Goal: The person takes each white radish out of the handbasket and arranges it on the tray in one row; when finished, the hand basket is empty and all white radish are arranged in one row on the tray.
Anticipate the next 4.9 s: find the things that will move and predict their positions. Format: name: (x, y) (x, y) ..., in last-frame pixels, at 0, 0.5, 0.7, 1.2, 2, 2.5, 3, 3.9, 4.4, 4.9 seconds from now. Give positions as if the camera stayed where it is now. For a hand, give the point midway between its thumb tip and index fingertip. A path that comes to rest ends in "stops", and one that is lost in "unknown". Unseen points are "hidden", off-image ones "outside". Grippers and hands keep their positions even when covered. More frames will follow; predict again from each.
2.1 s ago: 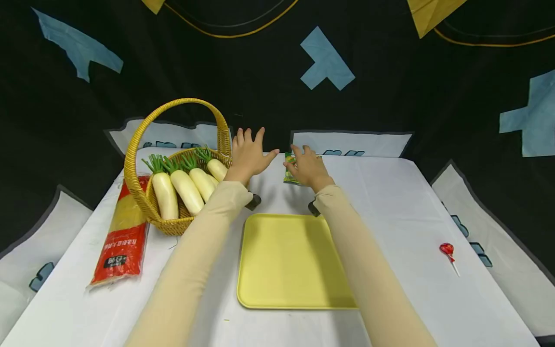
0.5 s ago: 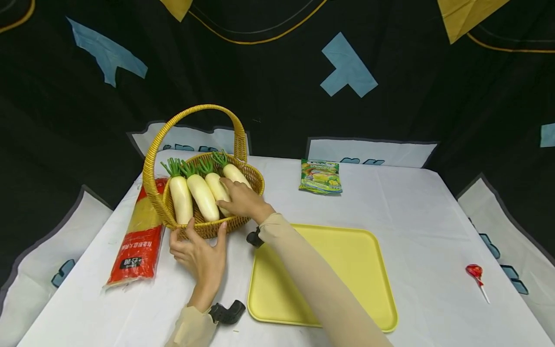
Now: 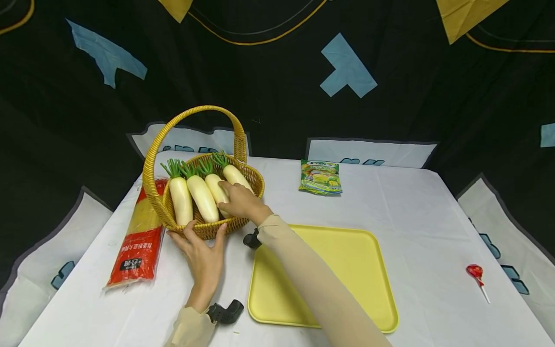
white radish with green top: (219, 192) (218, 192) (219, 192) (224, 189) (247, 189) (269, 231) (272, 259) (262, 272) stops
right hand: (213, 192) (214, 192) (216, 191) (221, 185) (247, 188) (269, 229) (270, 256) (263, 261) (265, 229) (249, 193)

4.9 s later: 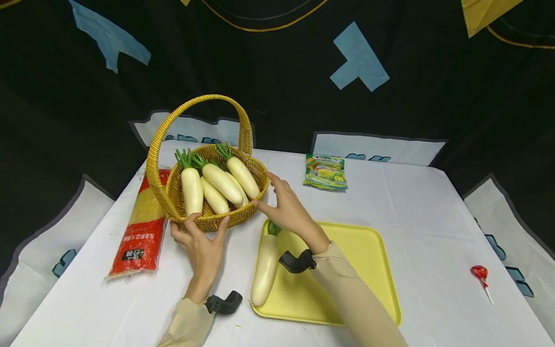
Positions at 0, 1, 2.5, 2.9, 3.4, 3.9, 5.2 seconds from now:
white radish with green top: (222, 183) (222, 183) (219, 181) (219, 182) (224, 180) (241, 175) (304, 254)
right hand: (254, 187) (217, 177) (216, 183) (218, 182) (224, 179) (243, 175) (301, 254)

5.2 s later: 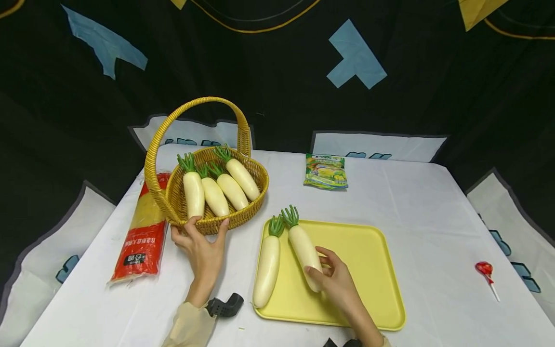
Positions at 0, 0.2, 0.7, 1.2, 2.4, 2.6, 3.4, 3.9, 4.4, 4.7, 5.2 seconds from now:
white radish with green top: (304, 254) (300, 261) (296, 268) (288, 269) stops
right hand: (303, 254) (298, 261) (291, 263) (288, 259) (258, 173) (245, 168) (236, 174) (235, 172) (235, 172) (234, 171) (234, 167)

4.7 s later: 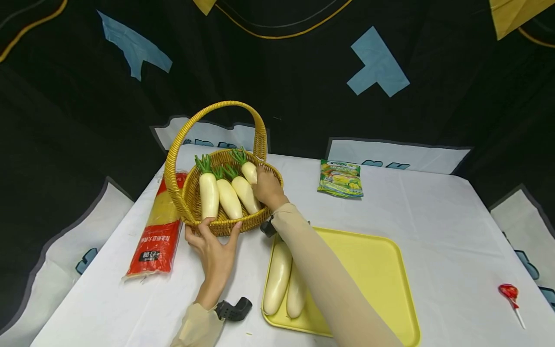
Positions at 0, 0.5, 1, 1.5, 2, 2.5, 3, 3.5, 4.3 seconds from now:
white radish with green top: (253, 178) (254, 176) (254, 175) (285, 190) (321, 226) (326, 259) (327, 275) (330, 275) (328, 289)
right hand: (249, 174) (249, 170) (252, 166) (282, 181) (316, 216) (319, 245) (316, 258) (317, 255) (321, 231)

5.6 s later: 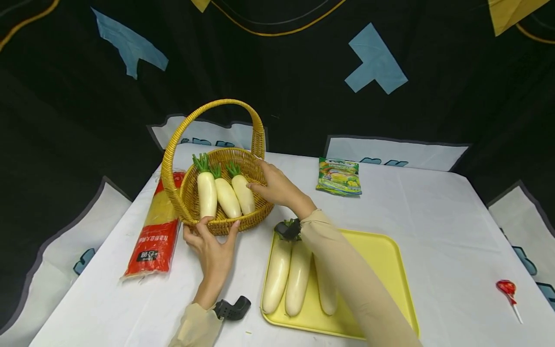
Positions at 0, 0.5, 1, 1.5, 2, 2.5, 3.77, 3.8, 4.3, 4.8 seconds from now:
white radish with green top: (243, 194) (243, 194) (243, 194) (243, 193) (242, 193) (242, 193) (274, 174) (278, 175) (325, 206) (347, 249)
right hand: (246, 172) (237, 179) (238, 182) (237, 186) (238, 187) (237, 189) (271, 168) (273, 169) (320, 200) (341, 238)

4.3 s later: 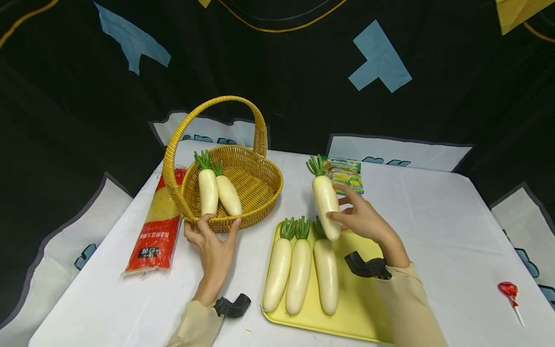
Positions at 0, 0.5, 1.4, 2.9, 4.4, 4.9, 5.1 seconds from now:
white radish with green top: (327, 205) (348, 248) (342, 267) hidden (343, 263) stops
right hand: (322, 199) (343, 237) (338, 253) (271, 177) (221, 188) stops

